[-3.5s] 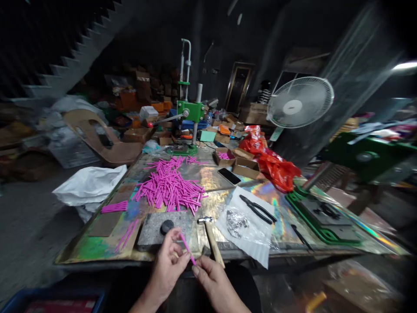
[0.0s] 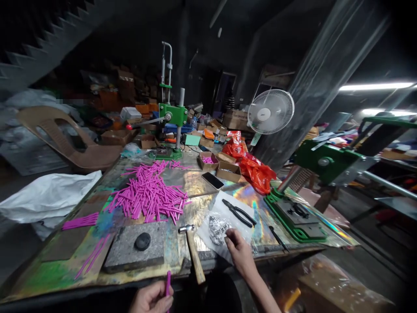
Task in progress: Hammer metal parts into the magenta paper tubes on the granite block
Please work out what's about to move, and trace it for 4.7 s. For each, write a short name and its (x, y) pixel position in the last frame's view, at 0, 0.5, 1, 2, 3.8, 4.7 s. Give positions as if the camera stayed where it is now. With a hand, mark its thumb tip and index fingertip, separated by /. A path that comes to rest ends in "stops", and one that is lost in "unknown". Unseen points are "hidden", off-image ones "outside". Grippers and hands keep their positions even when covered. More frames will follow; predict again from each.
wooden-handled hammer: (194, 251) (194, 251) (194, 251) (194, 251) (190, 251) (194, 238)
magenta paper tube: hidden (166, 278) (161, 272) (162, 279) (133, 238) (140, 240)
small metal part: (226, 236) (194, 275) (176, 293) (175, 300) hidden hidden
right hand: (226, 237)/(226, 237) (195, 276)/(200, 277) (178, 296)/(184, 291) (177, 298)/(183, 292) (185, 285)/(187, 288) (193, 254)/(195, 255)

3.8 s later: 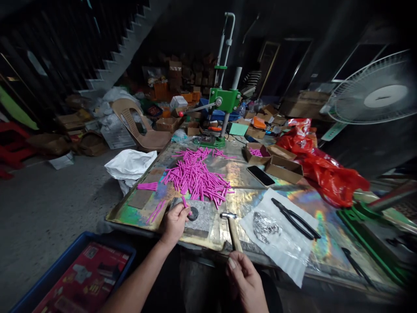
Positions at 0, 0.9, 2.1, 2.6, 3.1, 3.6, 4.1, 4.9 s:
wooden-handled hammer: (233, 233) (235, 224) (222, 202) (234, 185) (233, 204) (235, 229) stops
magenta paper tube: (186, 206) (191, 209) (195, 209) (194, 209) (190, 208) hidden hidden hidden
left hand: (188, 208)/(190, 209) (192, 210)/(197, 212) (190, 211)/(195, 219) (191, 210)/(195, 218) (188, 209)/(192, 217) unknown
right hand: (231, 259)/(230, 262) (237, 237)/(239, 238) (232, 223)/(220, 203) (237, 218)/(229, 191) (234, 221)/(233, 208) (236, 237)/(236, 232) stops

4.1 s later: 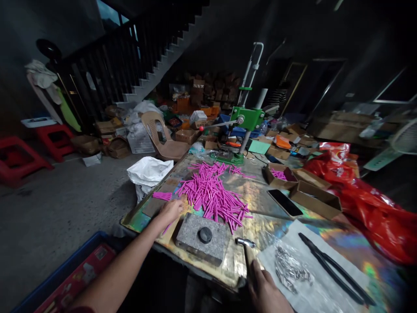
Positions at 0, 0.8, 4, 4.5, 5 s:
left hand: (181, 209)/(182, 212) (198, 204)/(195, 202) unknown
right hand: (255, 275)/(250, 262) (255, 274)/(252, 262) (299, 271)/(302, 276) (301, 272)/(297, 273) (306, 276)/(300, 273)

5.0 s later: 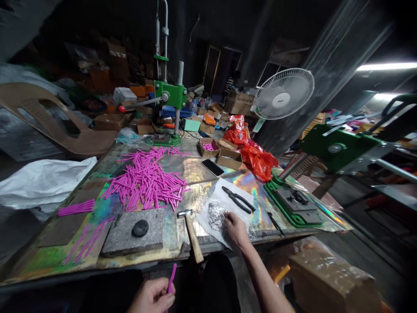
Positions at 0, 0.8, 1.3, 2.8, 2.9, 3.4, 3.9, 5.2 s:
magenta paper tube: hidden (172, 259) (159, 262) (121, 230) (124, 229) (130, 225) (138, 229) (141, 229)
small metal part: (225, 217) (204, 247) (174, 281) hidden hidden hidden hidden hidden
right hand: (225, 218)/(223, 218) (204, 253)/(206, 246) (176, 282)/(179, 274) (177, 271)/(176, 266) (178, 271)/(177, 266) (190, 256)/(188, 257) (193, 246)/(194, 236) unknown

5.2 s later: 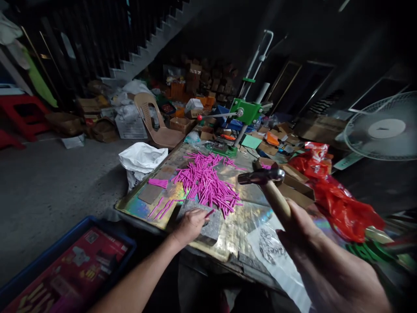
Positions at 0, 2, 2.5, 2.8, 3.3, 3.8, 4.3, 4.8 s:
magenta paper tube: hidden (181, 202) (187, 205) (211, 263) (212, 268) (209, 268) (211, 268) (226, 273)
left hand: (206, 215)/(208, 223) (179, 202)/(180, 204) (178, 208)/(180, 213) (201, 262)/(204, 272) (213, 272)/(211, 285) (213, 276)/(210, 284) (216, 277)/(212, 282) (228, 280)/(227, 290)

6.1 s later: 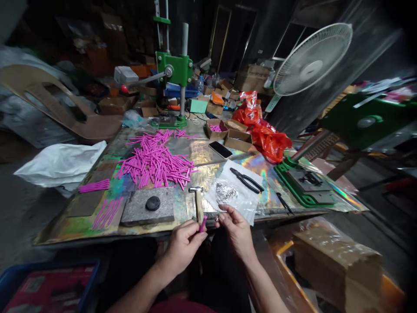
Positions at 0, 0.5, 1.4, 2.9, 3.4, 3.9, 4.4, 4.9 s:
wooden-handled hammer: (199, 204) (199, 204) (199, 204) (199, 204) (199, 204) (200, 203) (201, 203) (196, 191)
magenta paper tube: (202, 226) (197, 227) (173, 226) (160, 224) (137, 202) (140, 201) (149, 203) (150, 201)
small metal part: (218, 217) (202, 223) (191, 238) (176, 236) hidden hidden hidden hidden
left hand: (203, 233)/(206, 238) (196, 231)/(196, 245) (182, 226)/(181, 228) (166, 221)/(167, 225) (145, 202)/(145, 204) (146, 203)/(148, 204) (152, 205)/(156, 208) (152, 205)/(155, 212)
right hand: (220, 214)/(220, 207) (204, 226)/(203, 218) (190, 236)/(195, 247) (179, 234)/(183, 244) unknown

